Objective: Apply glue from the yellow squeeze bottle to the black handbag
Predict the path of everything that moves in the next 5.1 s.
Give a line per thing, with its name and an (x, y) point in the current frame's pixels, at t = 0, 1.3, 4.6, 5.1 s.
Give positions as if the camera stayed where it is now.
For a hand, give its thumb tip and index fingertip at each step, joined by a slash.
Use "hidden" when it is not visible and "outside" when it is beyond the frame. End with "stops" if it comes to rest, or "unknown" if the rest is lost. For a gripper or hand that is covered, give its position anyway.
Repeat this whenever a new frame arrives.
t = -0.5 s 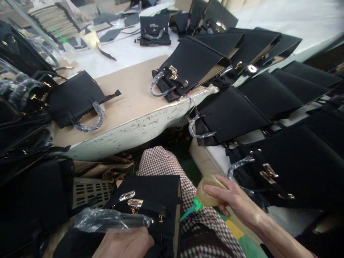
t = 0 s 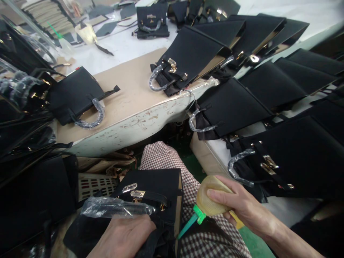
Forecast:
yellow squeeze bottle with green nozzle: (211, 198) (213, 207) hidden (218, 200)
black handbag with gold clasp and wrapped handle: hidden (138, 208) hidden (131, 236)
right hand: (221, 184)/(221, 188) (227, 193)/(222, 200) unknown

